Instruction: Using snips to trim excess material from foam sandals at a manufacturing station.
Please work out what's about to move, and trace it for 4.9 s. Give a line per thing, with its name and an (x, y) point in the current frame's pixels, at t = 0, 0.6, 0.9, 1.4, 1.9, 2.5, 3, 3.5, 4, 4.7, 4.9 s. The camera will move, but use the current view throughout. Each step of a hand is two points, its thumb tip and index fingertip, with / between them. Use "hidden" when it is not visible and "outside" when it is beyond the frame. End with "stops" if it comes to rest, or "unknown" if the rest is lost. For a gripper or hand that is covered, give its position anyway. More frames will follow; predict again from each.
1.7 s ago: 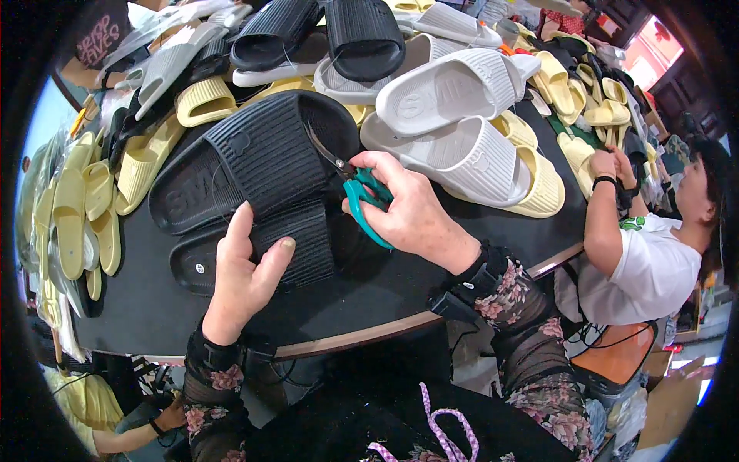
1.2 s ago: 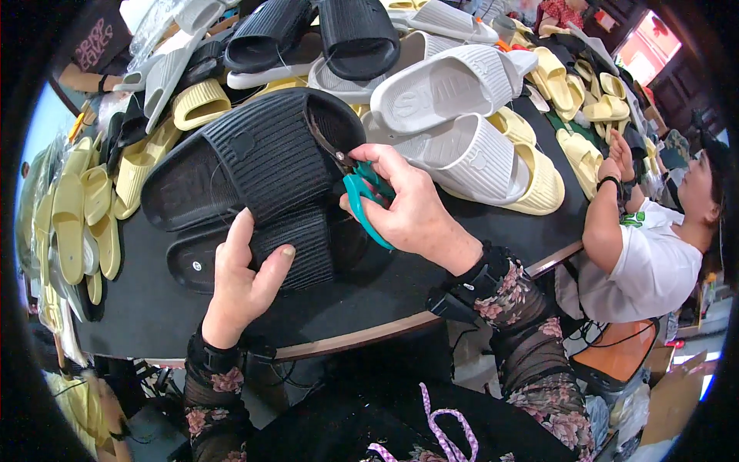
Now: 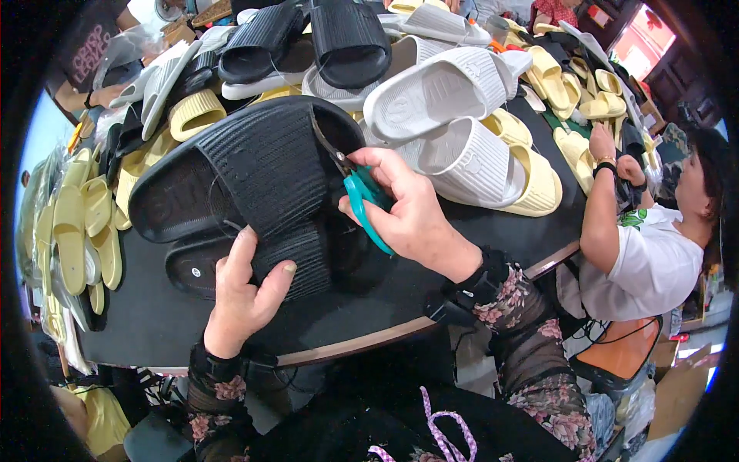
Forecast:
teal-handled snips: (353, 181) (366, 183) (362, 173) (354, 171) (352, 167) (353, 158) (344, 169) (344, 181) (358, 178) (356, 186) (358, 189)
black foam sandal: (245, 169) (266, 186) (279, 194) (276, 197) (285, 197) (259, 154) outside (478, 28) (452, 16) stops
black foam sandal: (275, 256) (284, 270) (290, 269) (284, 269) (285, 275) (253, 270) (433, 66) (458, 60) (441, 59) stops
light gray foam sandal: hidden (168, 82) (168, 82) (168, 82) (168, 82) (168, 82) (168, 82) (168, 82) (168, 82) (159, 87) (147, 101)
left hand: (287, 264)/(268, 225) (284, 246)/(268, 213) (281, 245)/(272, 219) (270, 239)/(263, 219) (260, 242)/(258, 222) (188, 234)/(184, 196) (441, 21)/outside (420, 90)/(422, 57) (216, 159)/(208, 134) (172, 141)/(161, 129) (175, 145)/(165, 125)
right hand: (347, 203)/(355, 161) (349, 192)/(360, 158) (348, 187)/(358, 153) (347, 181)/(356, 150) (347, 175)/(359, 144) (350, 168)/(359, 139) (345, 182)/(348, 150) (346, 188)/(350, 160) (356, 190)/(361, 162) (355, 200)/(354, 167) (355, 203)/(356, 169)

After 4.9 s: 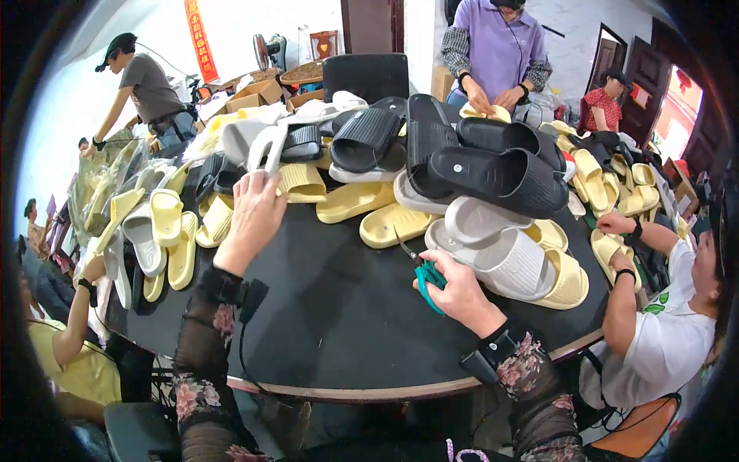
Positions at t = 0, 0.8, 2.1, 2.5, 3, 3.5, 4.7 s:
teal-handled snips: (424, 271) (428, 258) (413, 269) (406, 286) (388, 334) (388, 339) (413, 360)
light gray foam sandal: (267, 154) (277, 260) (316, 303) (311, 305) (309, 308) (310, 308) (313, 296)
light gray foam sandal: (240, 139) (341, 241) (365, 278) stops
left hand: (283, 199)/(278, 179) (308, 309)/(307, 290) (318, 309)/(319, 306) (322, 276)/(325, 282) (306, 281)/(315, 288) (306, 290)/(307, 298) (184, 375)/(194, 380)
right hand: (420, 282)/(425, 256) (420, 267)/(425, 245) (405, 280)/(406, 255) (404, 297)/(393, 277) (391, 337)/(376, 339) (390, 342)/(373, 347) (409, 374)/(405, 348)

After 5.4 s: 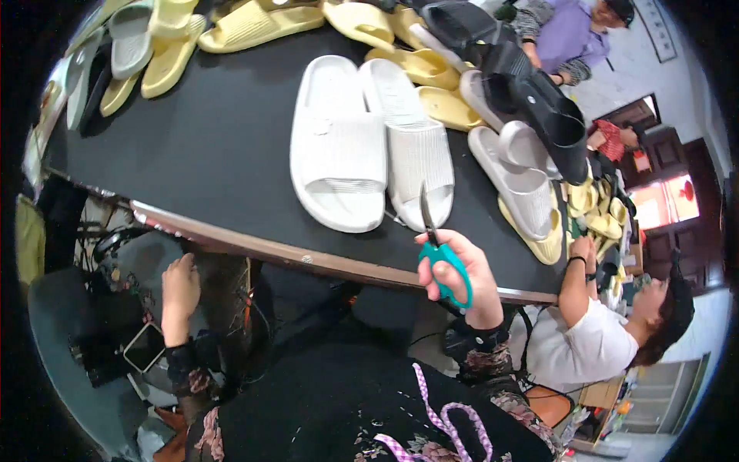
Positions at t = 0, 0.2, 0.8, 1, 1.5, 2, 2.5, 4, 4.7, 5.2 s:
teal-handled snips: (436, 252) (437, 252) (435, 252) (438, 257) (443, 263) (563, 249) (491, 163) (460, 139) (467, 133) (485, 132)
light gray foam sandal: (336, 144) (336, 144) (336, 144) (332, 146) (333, 165) (439, 147) (405, 110) (390, 124) (391, 130) (392, 134)
light gray foam sandal: (412, 144) (412, 144) (412, 144) (412, 144) (416, 154) (459, 69) (393, 35) (429, 53) (444, 57) (456, 64)
left hand: (191, 267)/(191, 259) (195, 264)/(193, 259) (297, 144)/(304, 121) (341, 120)/(345, 99) (386, 148)/(381, 141) (441, 108)/(448, 84) (404, 79)/(406, 52) (395, 106)/(406, 72) (395, 104)/(408, 78) (397, 121)/(414, 92)
right hand: (431, 264)/(422, 238) (434, 262)/(424, 239) (430, 264)/(419, 244) (434, 268)/(423, 249) (442, 271)/(430, 254) (547, 271)/(553, 216) (474, 185)/(493, 147) (452, 153)/(470, 130) (462, 148)/(476, 125) (479, 143)/(493, 122)

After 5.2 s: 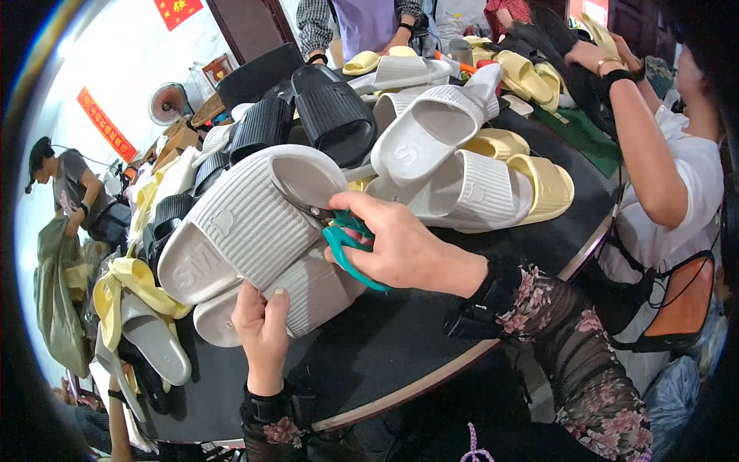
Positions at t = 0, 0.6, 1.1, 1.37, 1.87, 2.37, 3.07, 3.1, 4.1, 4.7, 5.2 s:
teal-handled snips: (335, 229) (338, 229) (339, 225) (340, 222) (345, 226) (363, 226) (381, 241) (381, 239) (447, 203) (446, 208) (426, 220)
light gray foam sandal: (298, 295) (301, 293) (304, 291) (301, 286) (310, 299) (321, 311) (315, 304) (316, 303) (347, 99) stops
light gray foam sandal: (252, 219) (253, 220) (255, 219) (250, 221) (278, 227) (299, 241) (293, 245) (295, 244) (362, 33) (416, 64) (416, 64)
left hand: (278, 297)/(269, 259) (280, 288)/(271, 260) (281, 292)/(272, 261) (277, 286)/(262, 254) (269, 279)/(262, 252) (293, 282)/(288, 254) (296, 284)/(288, 262) (296, 283)/(288, 262) (354, 54)/(319, 24) (268, 189)/(242, 162) (211, 215)/(205, 216)
right hand: (337, 248)/(335, 206) (333, 250)/(335, 210) (336, 247)/(339, 204) (334, 242)/(335, 203) (336, 243)/(339, 207) (354, 245)/(351, 208) (378, 255)/(369, 225) (375, 257)/(367, 228) (432, 221)/(424, 180) (434, 225)/(426, 191) (417, 241)/(408, 202)

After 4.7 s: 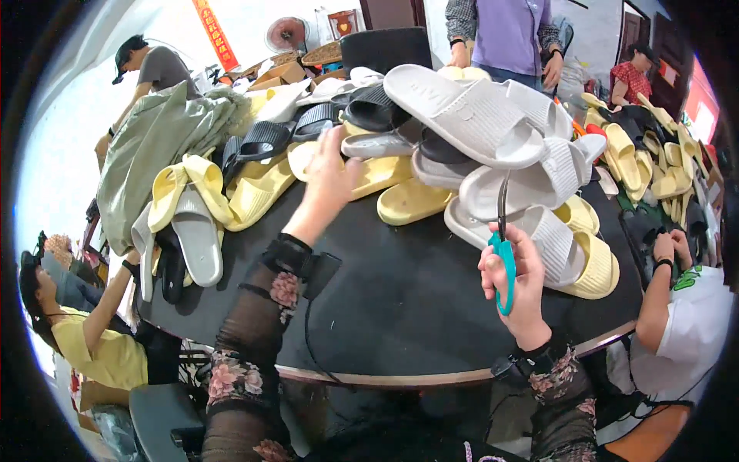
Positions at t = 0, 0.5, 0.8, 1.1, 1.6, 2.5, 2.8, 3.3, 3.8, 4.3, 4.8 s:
teal-handled snips: (502, 248) (481, 250) (485, 254) (482, 253) (479, 246) (474, 242) (469, 245) (470, 242) (466, 249) stops
yellow foam sandal: (305, 159) (303, 165) (313, 147) (312, 149) (303, 174) (304, 176) (272, 205) (282, 275) (287, 279) (276, 271) (286, 286)
yellow foam sandal: hidden hidden hidden hidden hidden hidden (304, 157) (323, 211) (323, 222) (323, 222) (330, 265)
left hand: (353, 159)/(339, 125) (288, 158)/(281, 155) (324, 158)/(309, 150) (315, 149)/(306, 149) (282, 180)/(282, 168) (289, 178)/(293, 175) (254, 213)/(260, 207) (255, 285)/(252, 266) (303, 291)/(293, 264) (324, 309)/(321, 300) (329, 335)/(328, 334)
right hand: (486, 258)/(493, 226) (467, 265)/(473, 228) (467, 273)/(478, 232) (464, 269)/(475, 230) (467, 260)/(472, 225) (458, 252)/(469, 224) (453, 254)/(463, 227) (454, 253)/(463, 226) (452, 257)/(460, 228) stops

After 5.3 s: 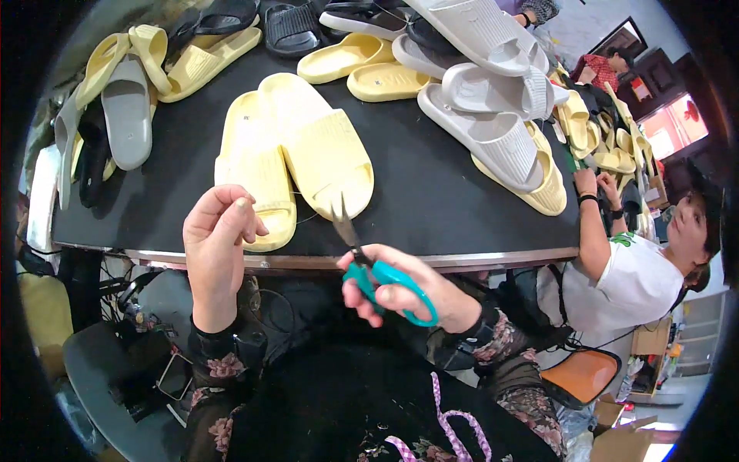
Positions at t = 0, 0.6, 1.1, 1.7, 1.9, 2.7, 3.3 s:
teal-handled snips: (367, 266) (320, 266) (366, 237) (414, 206) (420, 210) (413, 215) (407, 220)
left hand: (245, 202)/(250, 198) (231, 222)/(234, 222) (143, 282)/(147, 282) (170, 295)/(160, 285) (143, 285)/(133, 270) unknown
right hand: (372, 296)/(344, 262) (317, 275)/(302, 261) (357, 253)/(351, 216) (410, 218)/(403, 187) (413, 219)/(408, 189) (402, 226)/(398, 200) (399, 232)/(397, 203)

